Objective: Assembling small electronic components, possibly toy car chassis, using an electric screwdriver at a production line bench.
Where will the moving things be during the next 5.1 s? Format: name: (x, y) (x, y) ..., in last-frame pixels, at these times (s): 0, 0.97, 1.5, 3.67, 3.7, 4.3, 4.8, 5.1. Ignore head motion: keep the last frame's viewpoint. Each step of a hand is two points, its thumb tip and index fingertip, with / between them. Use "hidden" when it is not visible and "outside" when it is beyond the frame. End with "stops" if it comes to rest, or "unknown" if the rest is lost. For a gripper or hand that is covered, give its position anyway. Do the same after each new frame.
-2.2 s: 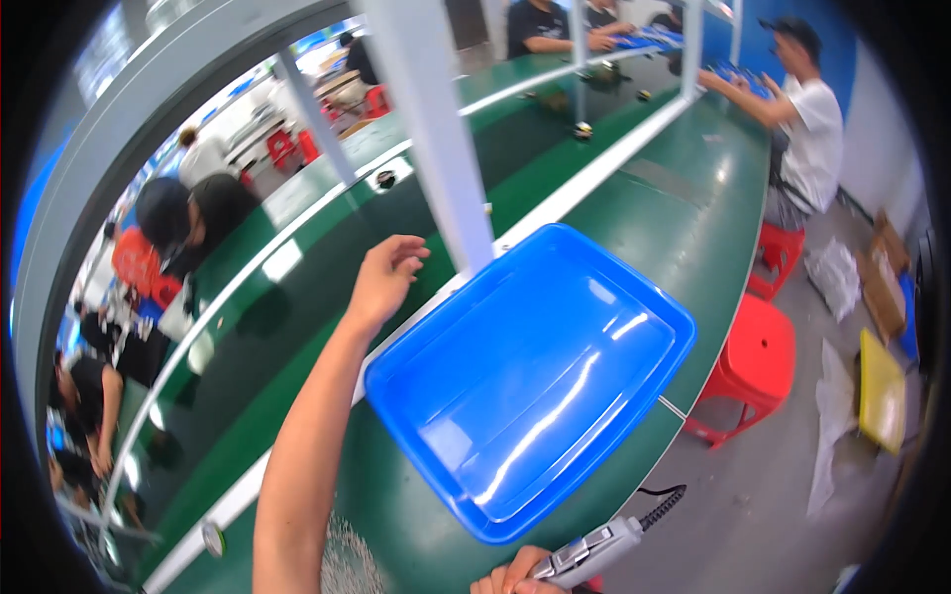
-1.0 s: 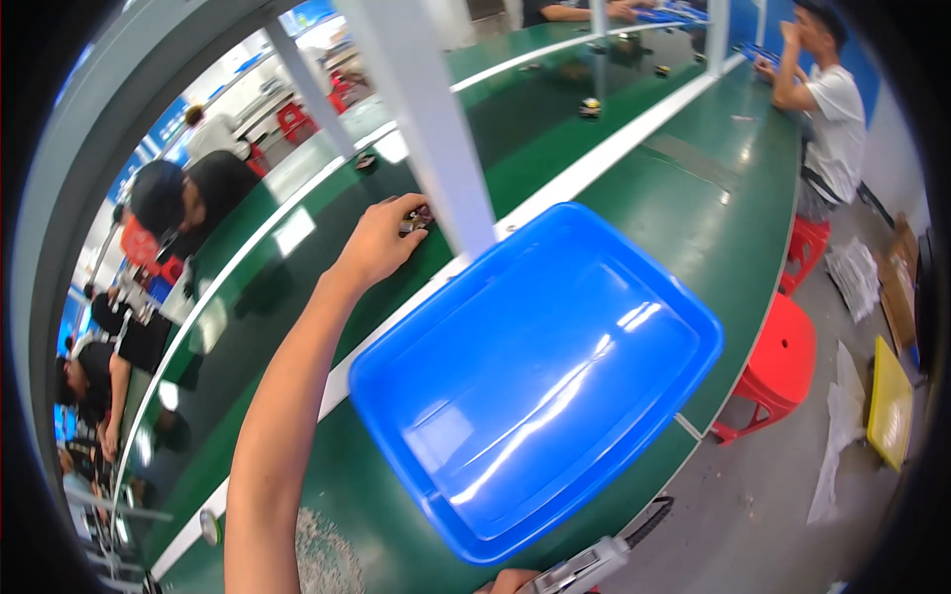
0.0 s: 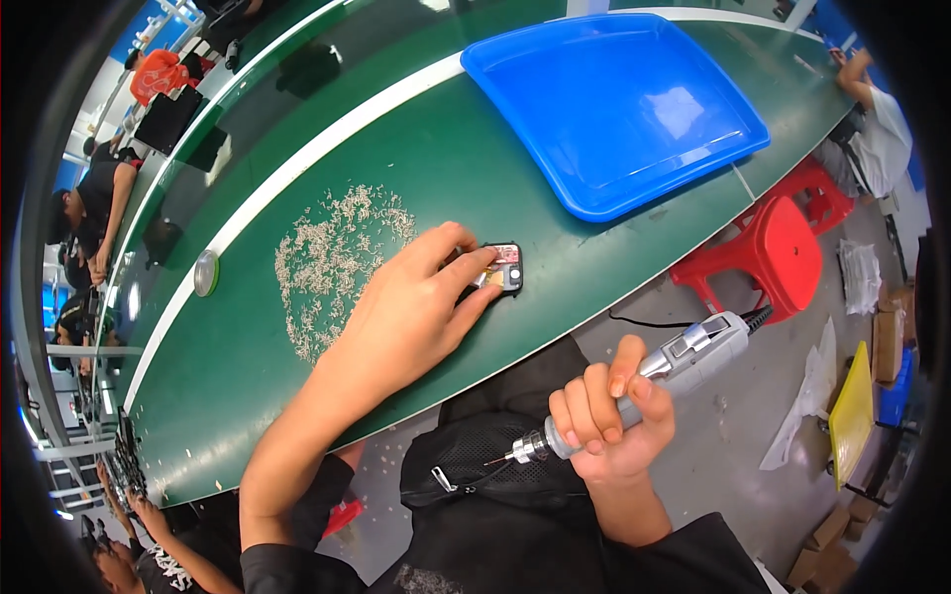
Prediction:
grey electric screwdriver: (639, 389) (610, 341) (613, 329) (626, 250) (621, 252) (633, 251) (626, 258) (612, 260)
small black toy car chassis: (495, 269) (539, 299) (543, 291) (524, 297) (525, 297) (335, 379) (137, 442) hidden
left hand: (491, 293)/(495, 257) (507, 328)/(527, 294) (506, 345)/(522, 307) (511, 345)/(520, 317) (513, 344)/(521, 316) (399, 400)/(397, 359) (197, 399)/(171, 388) (267, 293)/(259, 273)
right hand: (643, 374)/(624, 390) (585, 343)/(571, 354) (582, 341)/(567, 351) (674, 171)/(656, 221) (667, 178)/(652, 228) (675, 208)/(652, 223) (633, 211)/(622, 225) (621, 212)/(610, 231)

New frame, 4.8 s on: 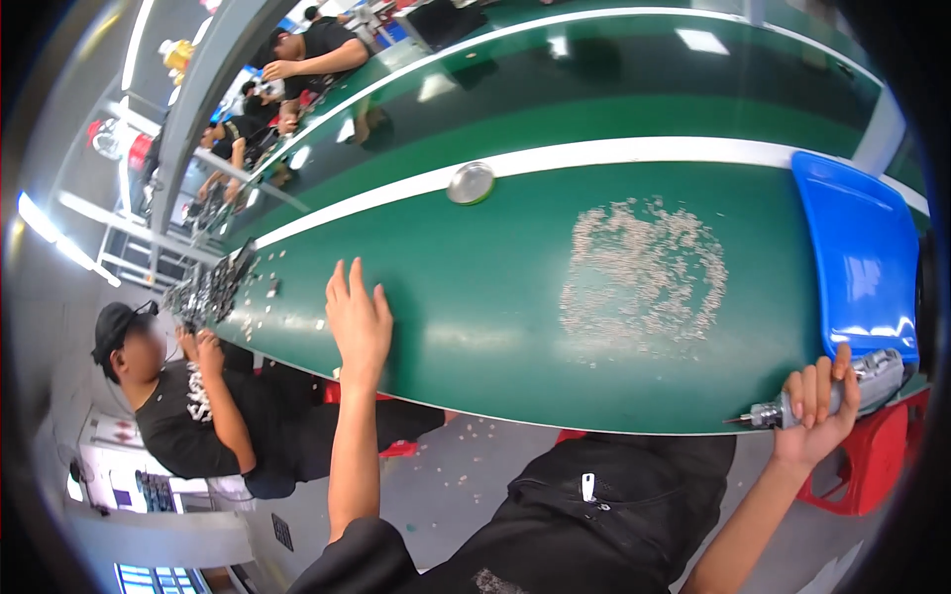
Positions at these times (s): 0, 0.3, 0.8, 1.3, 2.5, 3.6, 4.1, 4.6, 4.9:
grey electric screwdriver: (829, 395) (824, 392) (827, 385) (829, 388) (801, 471) (833, 409) (862, 396) (855, 404) (841, 418)
small black toy car chassis: hidden hidden hidden hidden hidden (860, 118) (842, 118) (836, 112) (826, 274)
left hand: (371, 290)/(348, 263) (546, 248)/(552, 226) (562, 217)/(570, 206) (554, 282)/(555, 287) (675, 446)/(672, 463) (775, 154)/(782, 144) (823, 128)/(823, 113) (813, 122)/(819, 111) (747, 300)/(787, 270)
right hand: (849, 366)/(839, 371) (845, 363)/(834, 372) (844, 365)/(831, 373) (846, 365)/(832, 375) (859, 464)/(840, 467) (843, 393)/(829, 394) (840, 400)/(828, 400) (841, 407)/(826, 409) (842, 415)/(825, 419)

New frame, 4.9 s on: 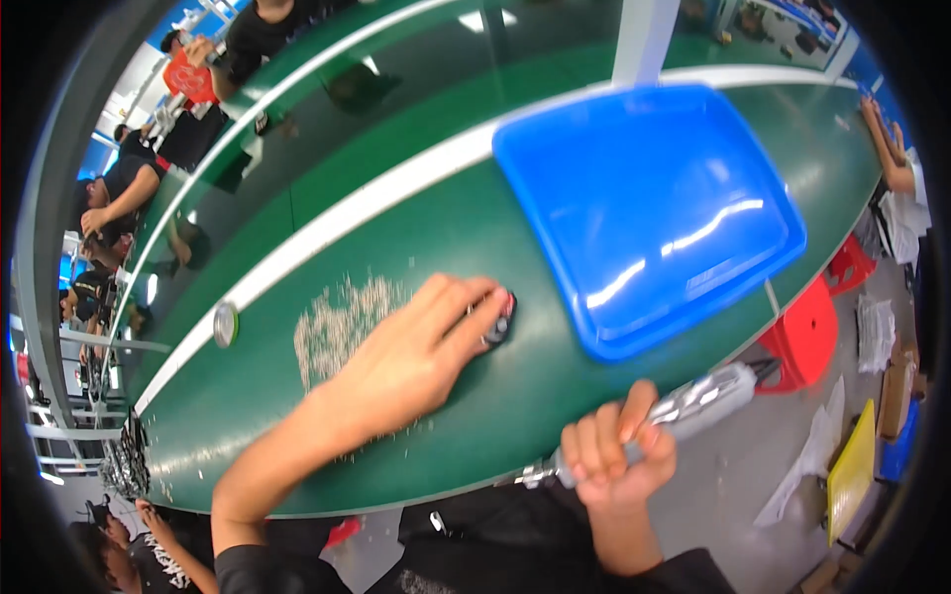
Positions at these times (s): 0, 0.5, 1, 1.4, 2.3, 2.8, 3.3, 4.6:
grey electric screwdriver: (654, 425) (587, 489) (588, 478) (653, 479) (579, 458) (603, 462) (600, 407) (612, 409)
small black toy car chassis: (498, 319) (495, 463) (508, 461) (509, 459) (511, 451) (452, 491) (168, 471) hidden
left hand: (471, 341)/(504, 289) (483, 439)/(507, 411) (487, 459)/(512, 431) (496, 465)/(510, 436) (499, 465)/(512, 440) (465, 495)/(478, 469) (220, 443)/(196, 423) (281, 337)/(278, 331)
right hand: (651, 423)/(627, 433) (588, 478)/(567, 491) (566, 466)/(552, 473) (744, 466)/(667, 475) (612, 438)/(599, 448) (654, 465)/(627, 438) (618, 376)/(603, 388) (621, 380)/(606, 396)

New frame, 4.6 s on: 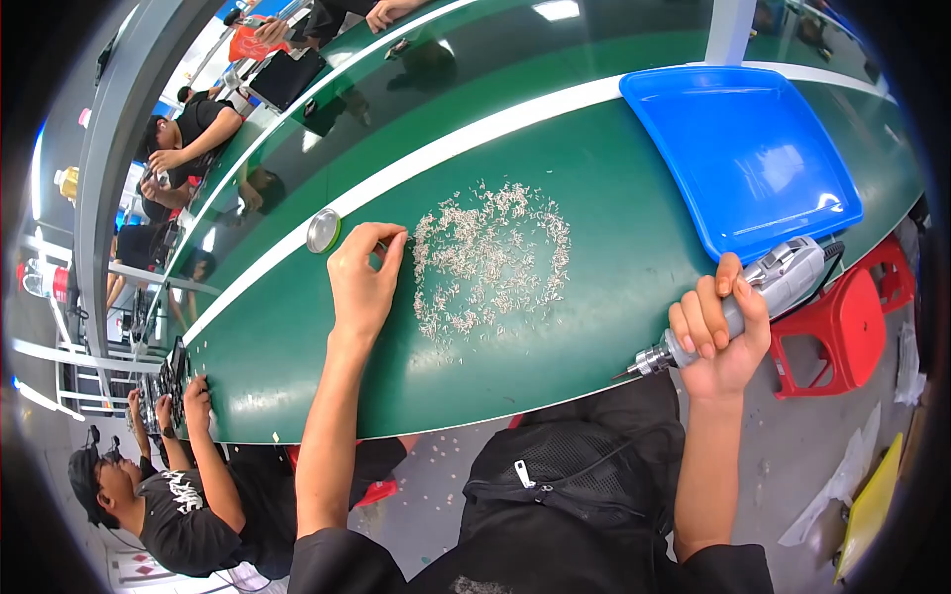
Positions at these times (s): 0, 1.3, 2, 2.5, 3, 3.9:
grey electric screwdriver: (736, 304) (734, 393) (729, 415) (728, 409) (775, 348) hidden
small black toy car chassis: hidden hidden hidden hidden (715, 10) (702, 35)
left hand: (400, 236)/(399, 230) (563, 414)/(569, 409) (578, 426)/(585, 435) (605, 427)/(596, 423) (580, 398)/(565, 401) (687, 50)/(691, 38)
right hand: (743, 277)/(732, 290) (803, 354)/(782, 365) (806, 384)/(779, 394) (799, 373)/(775, 384) (795, 324)/(777, 333) unknown

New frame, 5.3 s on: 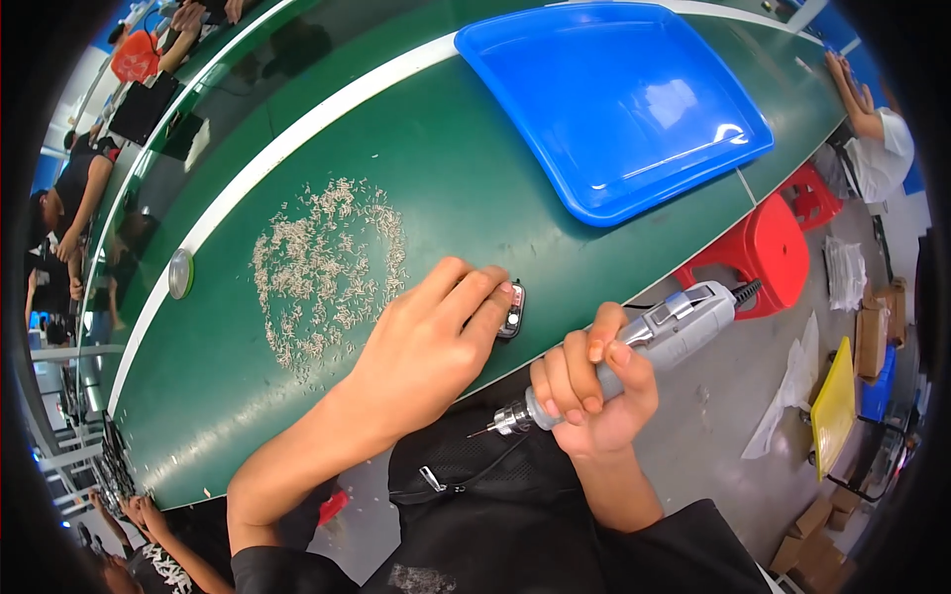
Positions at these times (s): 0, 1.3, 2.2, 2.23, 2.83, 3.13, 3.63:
grey electric screwdriver: (624, 356) (663, 259) (638, 231) (638, 235) (599, 262) (604, 262) (615, 266)
small black toy car chassis: (510, 309) (502, 279) (415, 330) (406, 343) (99, 453) (99, 453) hidden
left hand: (484, 325)/(502, 290) (496, 345)/(505, 317) (490, 364)/(504, 324) (490, 372)/(505, 330) (193, 389)/(169, 369) (240, 287)/(235, 273) (250, 298)/(242, 298)
right hand: (622, 338)/(601, 355) (760, 191)/(697, 224) (665, 224)/(631, 246) (675, 227)/(636, 242) (613, 218)/(593, 231) (619, 223)/(602, 237) (624, 221)/(611, 234)

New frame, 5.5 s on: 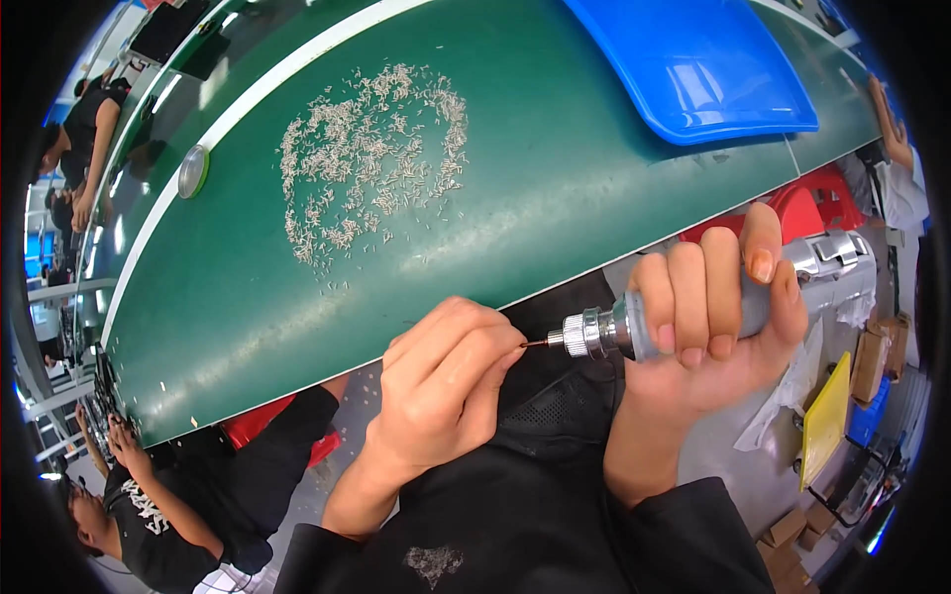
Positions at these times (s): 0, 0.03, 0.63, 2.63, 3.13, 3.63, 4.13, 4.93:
grey electric screwdriver: (713, 304) (712, 303) (735, 266) (738, 204) (734, 262) (676, 285) (677, 273) (736, 184)
small black toy car chassis: hidden hidden hidden outside (562, 206) (573, 239) (587, 242) (596, 251)
left hand: (506, 340)/(508, 339) (508, 342)/(511, 340) (497, 347)/(479, 344) outside (512, 229)/(566, 178) (538, 252)/(573, 211) (545, 273)/(562, 225) (550, 260)/(563, 234)
right hand: (797, 266)/(769, 278) (794, 264)/(768, 275) (770, 227)/(748, 236) (713, 191)/(698, 206) (750, 254)/(726, 268) (664, 270)/(647, 281) (653, 263)/(634, 272) (823, 118)/(778, 139)

